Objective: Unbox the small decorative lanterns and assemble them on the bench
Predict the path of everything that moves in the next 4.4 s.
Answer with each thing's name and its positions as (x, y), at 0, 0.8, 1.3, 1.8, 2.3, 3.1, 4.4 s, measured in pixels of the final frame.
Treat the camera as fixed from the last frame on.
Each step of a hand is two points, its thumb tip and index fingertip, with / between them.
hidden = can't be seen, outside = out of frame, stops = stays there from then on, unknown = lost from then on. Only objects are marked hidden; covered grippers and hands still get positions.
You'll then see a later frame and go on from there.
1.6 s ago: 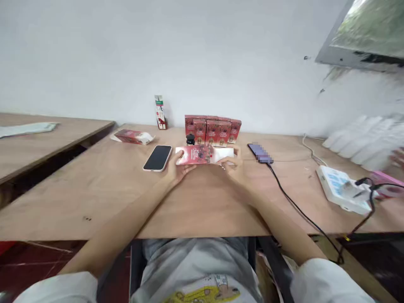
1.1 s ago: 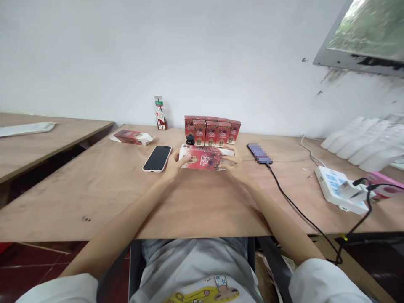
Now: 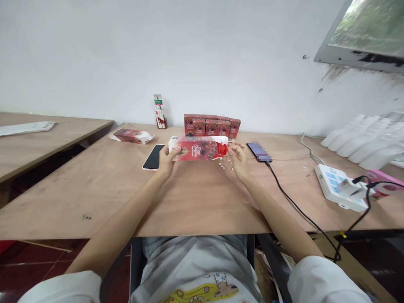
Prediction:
red printed lantern box: (197, 149) (164, 127) (203, 152) (218, 154) (220, 148) (223, 147) (175, 159)
small red lantern: (221, 150) (207, 147) (207, 144) (207, 139) stops
left hand: (181, 147)/(180, 144) (147, 133)/(163, 138) (190, 151)/(187, 152) (203, 163)/(197, 154) (206, 171)/(202, 166) (199, 170)/(205, 164) (172, 171)/(183, 165)
right hand: (228, 149)/(227, 151) (211, 135)/(211, 136) (203, 165)/(207, 152) (214, 156)/(214, 154) (220, 152)/(218, 150) (232, 146)/(216, 147) (211, 159)/(208, 164)

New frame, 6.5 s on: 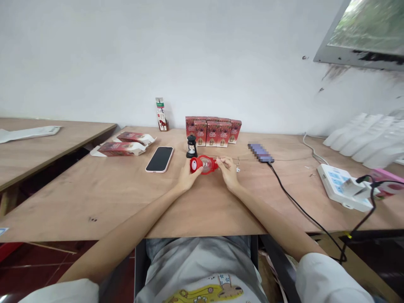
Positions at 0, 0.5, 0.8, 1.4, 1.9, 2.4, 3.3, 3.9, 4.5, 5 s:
left hand: (202, 167)/(198, 162) (201, 168)/(194, 163) (195, 161)/(193, 163) (199, 165)/(195, 165) (201, 167)/(196, 165) (200, 166)/(193, 164) (201, 171)/(203, 160) (198, 170)/(203, 160) (200, 172)/(207, 164) (204, 175)/(208, 164)
right hand: (218, 159)/(217, 165) (216, 160)/(213, 166) (222, 156)/(221, 164) (219, 158)/(221, 167) (223, 157)/(222, 166) (236, 150)/(232, 156) (221, 163)/(219, 160) (207, 171)/(206, 172) (209, 175)/(209, 175) (210, 176)/(212, 176)

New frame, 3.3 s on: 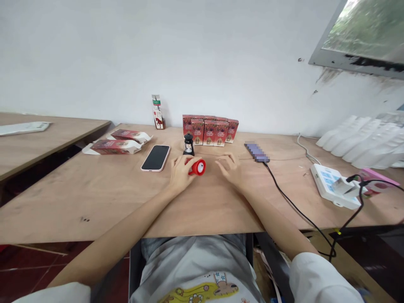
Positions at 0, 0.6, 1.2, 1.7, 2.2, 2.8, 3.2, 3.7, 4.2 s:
right hand: (218, 162)/(216, 160) (203, 170)/(203, 171) (205, 174)/(206, 175) (207, 175)/(208, 175) (209, 177)/(210, 177) (203, 175)/(205, 175) (204, 175)/(205, 175) (207, 168)/(210, 170) (221, 152)/(222, 151)

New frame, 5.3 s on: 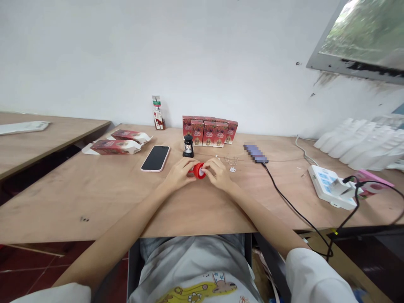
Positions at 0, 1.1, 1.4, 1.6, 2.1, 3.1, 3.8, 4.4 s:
right hand: (204, 169)/(203, 170) (226, 162)/(225, 162) (200, 172)/(202, 172) (201, 171)/(202, 173) (201, 173)/(203, 175) (202, 173)/(203, 175) (204, 170)/(203, 173) (215, 160)/(214, 162)

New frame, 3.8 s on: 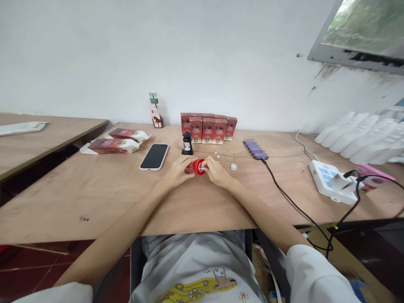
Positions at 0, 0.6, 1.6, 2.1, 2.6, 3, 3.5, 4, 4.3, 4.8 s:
small red lantern: (198, 167) (194, 162) (204, 154) (205, 140) (201, 142) stops
red printed lantern box: (220, 131) (220, 131) (220, 131) (220, 131) (220, 131) (220, 131) (221, 130) (214, 145) (201, 162) (193, 155)
left hand: (196, 171)/(199, 160) (193, 168)/(195, 157) (208, 157)/(208, 158) (212, 154)/(217, 157) unknown
right hand: (203, 167)/(202, 170) (215, 158)/(213, 159) (210, 164)/(217, 153) unknown

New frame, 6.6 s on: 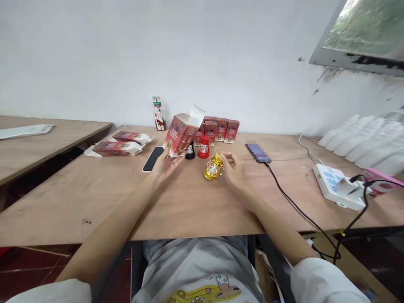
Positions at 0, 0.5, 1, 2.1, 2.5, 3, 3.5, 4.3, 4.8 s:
red printed lantern box: (182, 134) (188, 134) (194, 134) (191, 133) (200, 139) (217, 132) (221, 133) (208, 148) (129, 180)
left hand: (169, 142)/(177, 143) (173, 143)/(180, 142) (179, 147)/(194, 151) (176, 144)/(184, 149) (187, 152)/(194, 157) (198, 170)/(202, 158) (196, 171)/(200, 163) (182, 180)/(180, 181) (125, 198)/(143, 188)
right hand: (222, 155)/(219, 155) (207, 168)/(209, 172) (197, 168)/(211, 147) (208, 168)/(211, 171) (195, 160)/(218, 139) (200, 152)/(224, 134) (209, 151)/(219, 145) (206, 159)/(213, 151) (186, 206)/(182, 212)

